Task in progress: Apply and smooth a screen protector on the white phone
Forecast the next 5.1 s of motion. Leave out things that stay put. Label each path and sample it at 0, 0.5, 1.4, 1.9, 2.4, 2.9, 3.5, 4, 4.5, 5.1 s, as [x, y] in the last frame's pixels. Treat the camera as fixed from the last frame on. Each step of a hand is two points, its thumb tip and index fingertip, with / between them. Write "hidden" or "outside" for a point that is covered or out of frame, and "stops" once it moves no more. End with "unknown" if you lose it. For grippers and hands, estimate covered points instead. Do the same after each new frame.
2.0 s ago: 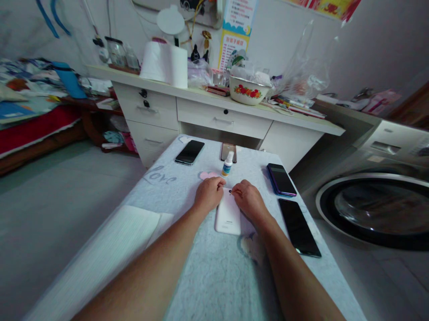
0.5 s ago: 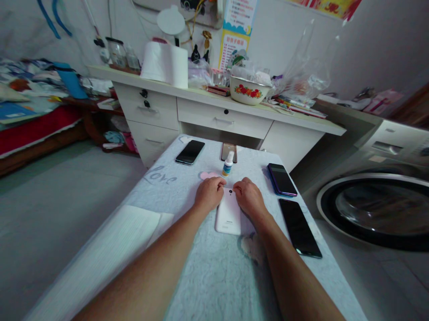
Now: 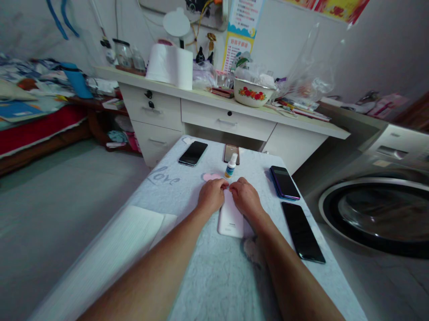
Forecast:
left hand: [220, 189]/[229, 187] [218, 186]/[226, 183] [215, 187]/[223, 180] [217, 188]/[225, 182] [221, 189]/[227, 186] stops
right hand: [233, 188]/[229, 191] [228, 188]/[224, 190] [226, 203]/[220, 207] [230, 197]/[225, 199] [232, 191]/[229, 193] [229, 202]/[223, 205] [228, 222]/[223, 227] [234, 203]/[229, 204] [237, 198]/[232, 198] [237, 216]/[231, 217]

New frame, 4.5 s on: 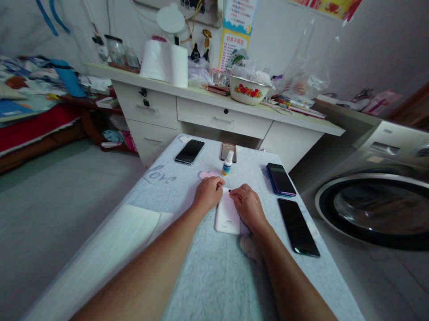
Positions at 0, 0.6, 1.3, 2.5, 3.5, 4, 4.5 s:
right hand: [233, 195]/[229, 195] [233, 213]/[227, 214] [234, 220]/[231, 222] [236, 193]/[233, 193] [237, 211]/[235, 212] [239, 199]/[237, 200] [241, 192]/[238, 193]

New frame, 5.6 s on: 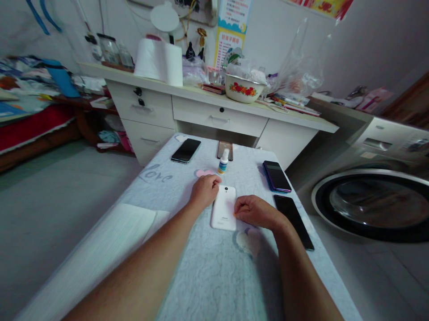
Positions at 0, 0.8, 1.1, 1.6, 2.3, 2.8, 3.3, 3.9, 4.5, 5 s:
right hand: [239, 218]/[238, 217] [234, 211]/[233, 210] [233, 223]/[234, 222] [235, 232]/[236, 229] [238, 228]/[237, 228] [234, 225]/[231, 228] [228, 215]/[225, 217] [227, 219]/[222, 224] [234, 221]/[231, 223] [231, 225]/[226, 227]

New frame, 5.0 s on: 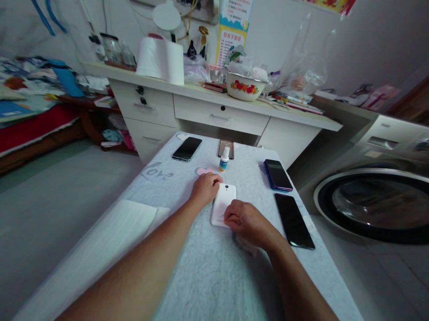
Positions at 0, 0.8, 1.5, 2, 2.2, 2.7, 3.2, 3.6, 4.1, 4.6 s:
right hand: [230, 222]/[226, 224] [234, 224]/[229, 226] [228, 219]/[224, 221] [229, 212]/[226, 213] [230, 214]/[227, 216] [227, 208]/[225, 210] [222, 214]/[218, 219] [218, 222]/[215, 227] [219, 207]/[215, 209] [217, 216]/[213, 220]

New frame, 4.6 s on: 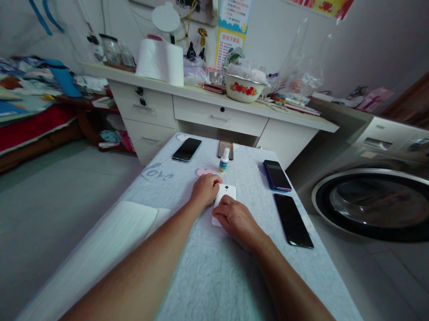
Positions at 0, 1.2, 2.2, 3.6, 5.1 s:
right hand: [217, 216]/[213, 220] [218, 220]/[214, 224] [228, 224]/[222, 227] [232, 227]/[227, 229] [242, 227]/[237, 230]

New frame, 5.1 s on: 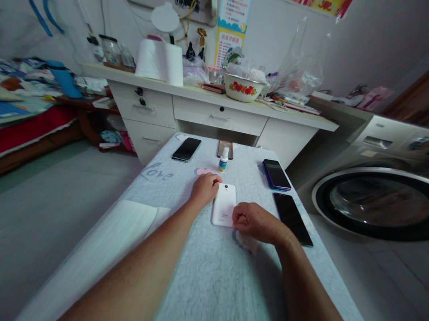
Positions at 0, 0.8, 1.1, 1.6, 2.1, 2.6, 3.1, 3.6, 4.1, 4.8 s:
white smartphone: [224, 205] [224, 205] [224, 205] [224, 205] [225, 205] [226, 205] [225, 203] [228, 200] [226, 198] [232, 197]
left hand: [216, 184]/[221, 184] [216, 184]/[221, 184] [216, 184]/[221, 184] [214, 185]/[218, 186] [215, 189]/[218, 189] [217, 190]/[219, 190] [217, 190]/[218, 192] [218, 190]/[220, 191] [230, 203]/[226, 198] [227, 221]/[235, 199]
right hand: [241, 226]/[236, 228] [242, 214]/[236, 210] [240, 215]/[235, 206] [238, 210]/[235, 204] [237, 209]/[235, 203] [238, 204]/[237, 202] [236, 204]/[234, 203] [240, 198]/[239, 200] [236, 197]/[237, 200] [239, 192]/[245, 195]

